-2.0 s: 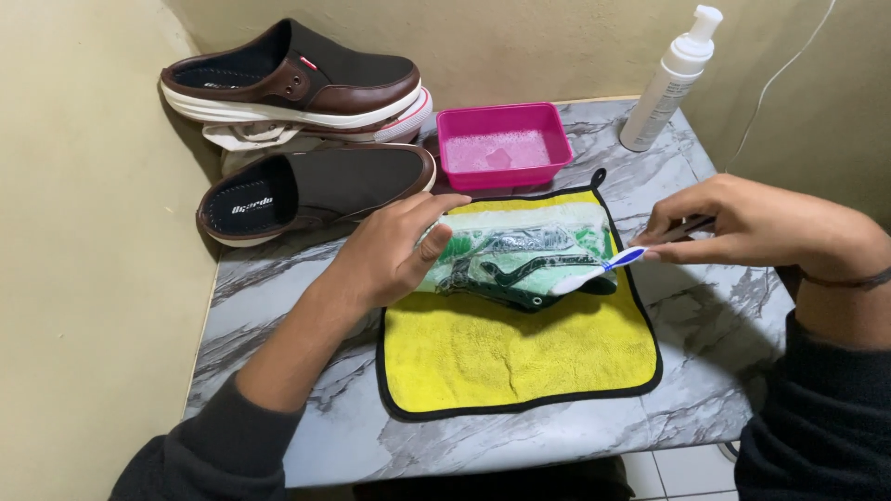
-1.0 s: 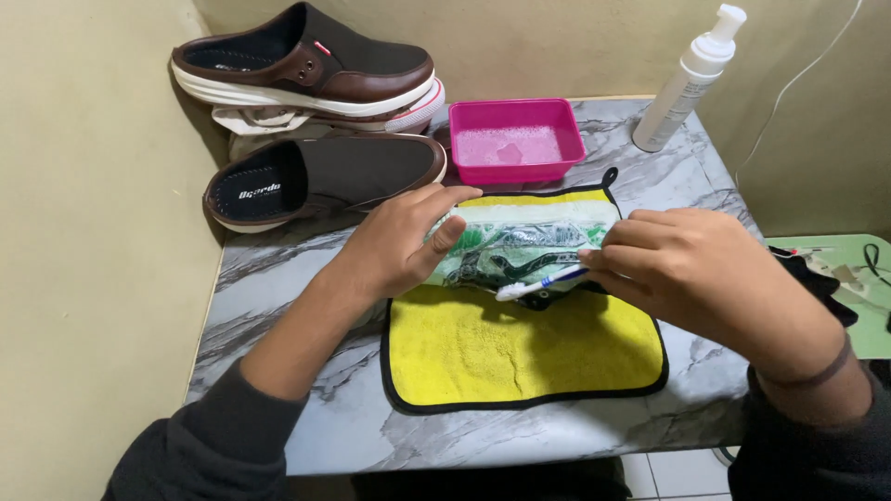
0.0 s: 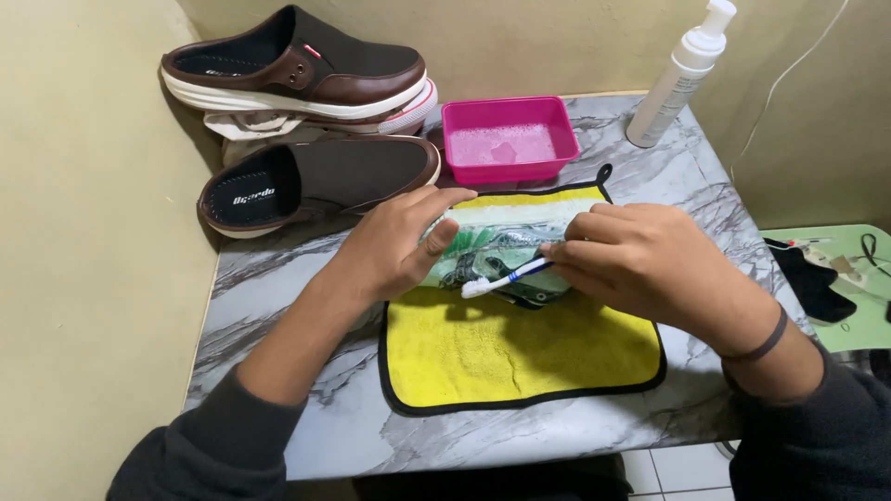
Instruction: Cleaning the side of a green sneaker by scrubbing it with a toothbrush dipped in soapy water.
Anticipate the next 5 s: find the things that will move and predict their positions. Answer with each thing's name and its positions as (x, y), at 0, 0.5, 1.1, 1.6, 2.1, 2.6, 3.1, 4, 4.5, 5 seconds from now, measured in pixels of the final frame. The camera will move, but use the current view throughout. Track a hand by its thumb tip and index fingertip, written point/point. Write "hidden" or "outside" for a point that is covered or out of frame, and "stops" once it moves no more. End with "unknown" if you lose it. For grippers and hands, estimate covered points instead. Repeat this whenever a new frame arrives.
white and blue toothbrush: (535, 264) (563, 233) (554, 208) (506, 233) (480, 256) (486, 257) (633, 201) (614, 191) (659, 200) (662, 219)
left hand: (454, 224)/(476, 197) (449, 224)/(476, 196) (423, 219)/(465, 159) (389, 181)/(453, 139) (359, 168)/(440, 134) (373, 172)/(454, 147) (476, 247)/(476, 182) (477, 223)/(471, 161) (490, 242)/(484, 170) (489, 243)/(486, 175)
right hand: (549, 262)/(576, 265) (583, 239)/(594, 230) (578, 215)/(590, 217) (541, 249)/(530, 224) (527, 272)/(501, 252) (535, 274)/(506, 253) (660, 212)/(658, 206) (637, 204)/(645, 197) (683, 210)/(681, 207) (688, 229)/(674, 227)

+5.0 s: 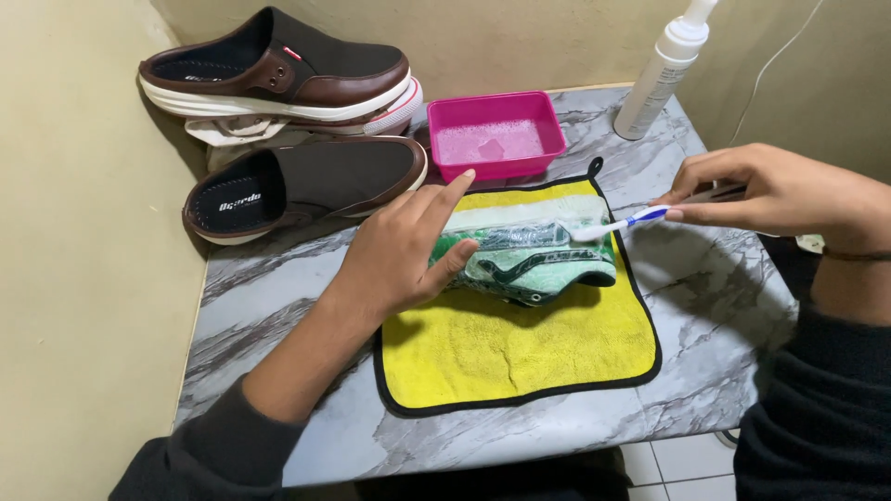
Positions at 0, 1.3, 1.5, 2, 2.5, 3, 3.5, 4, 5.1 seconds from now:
white and blue toothbrush: (650, 213) (652, 201) (655, 211) (654, 184) (642, 188) (621, 195) (612, 193) (526, 265) (465, 281)
left hand: (475, 243)/(470, 175) (477, 246)/(472, 181) (476, 246)/(471, 181) (477, 246)/(472, 181) (477, 247)/(472, 183) (477, 245)/(472, 182) (476, 246)/(473, 183) (463, 238)/(471, 182) (434, 234)/(480, 181)
right hand: (676, 222)/(663, 221) (673, 207)/(651, 208) (675, 215)/(654, 220) (680, 193)/(660, 190) (667, 199)/(648, 191) (647, 206)/(633, 193) (636, 204)/(617, 188) (577, 247)/(534, 249) (496, 280)/(472, 271)

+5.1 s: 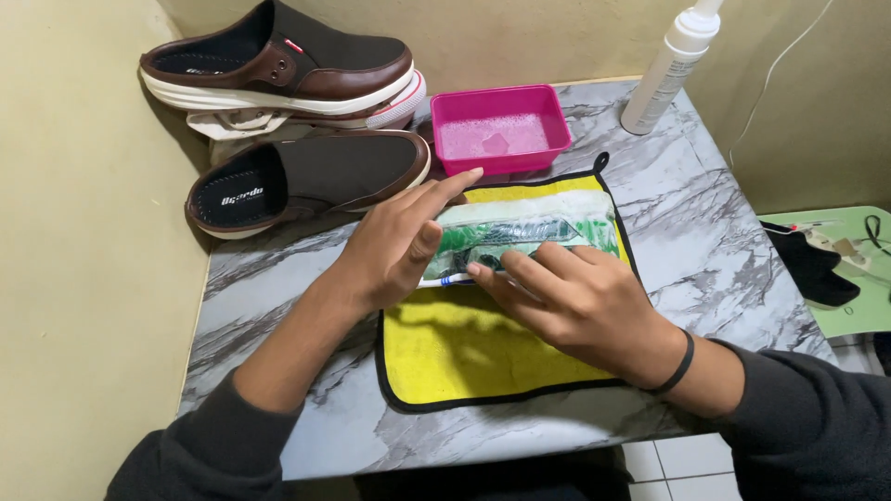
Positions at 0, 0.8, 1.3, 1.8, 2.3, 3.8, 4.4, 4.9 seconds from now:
white and blue toothbrush: (466, 277) (492, 252) (517, 222) (518, 211) (529, 221) (523, 215) (514, 211) (554, 210)
left hand: (434, 230)/(482, 175) (431, 231)/(482, 174) (416, 234)/(471, 156) (400, 205)/(455, 139) (392, 199)/(447, 137) (426, 218)/(474, 168) (411, 206)/(460, 148) (414, 215)/(483, 205)
right hand: (498, 276)/(473, 267) (525, 238)/(496, 236) (543, 221)/(526, 211) (552, 215)/(526, 199) (556, 227)/(534, 211) (552, 214)/(525, 201) (547, 214)/(521, 198) (583, 213)/(558, 200)

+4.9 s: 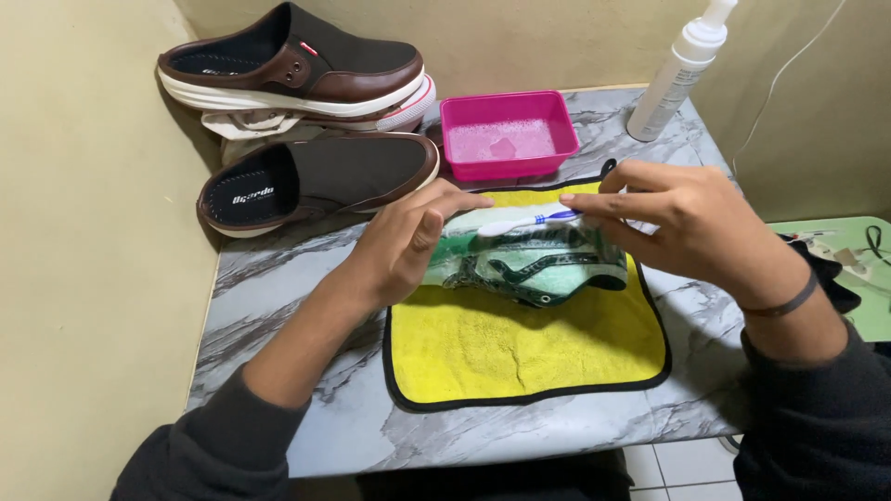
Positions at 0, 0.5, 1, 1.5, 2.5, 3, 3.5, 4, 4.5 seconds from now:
white and blue toothbrush: (562, 214) (583, 174) (600, 159) (584, 185) (588, 197) (588, 198) (586, 197) (585, 200) (581, 204)
left hand: (429, 217)/(492, 208) (433, 217)/(490, 208) (434, 218)/(492, 199) (442, 218)/(492, 207) (444, 216)/(491, 207) (442, 218)/(488, 210) (447, 217)/(491, 209) (451, 216)/(492, 206) (455, 216)/(491, 207)
right hand: (591, 217)/(566, 204) (610, 174)/(593, 166) (636, 156)/(607, 147) (615, 184)/(591, 173) (618, 202)/(589, 185) (620, 204)/(590, 186) (616, 204)/(585, 184) (615, 203)/(587, 187) (610, 210)/(582, 190)

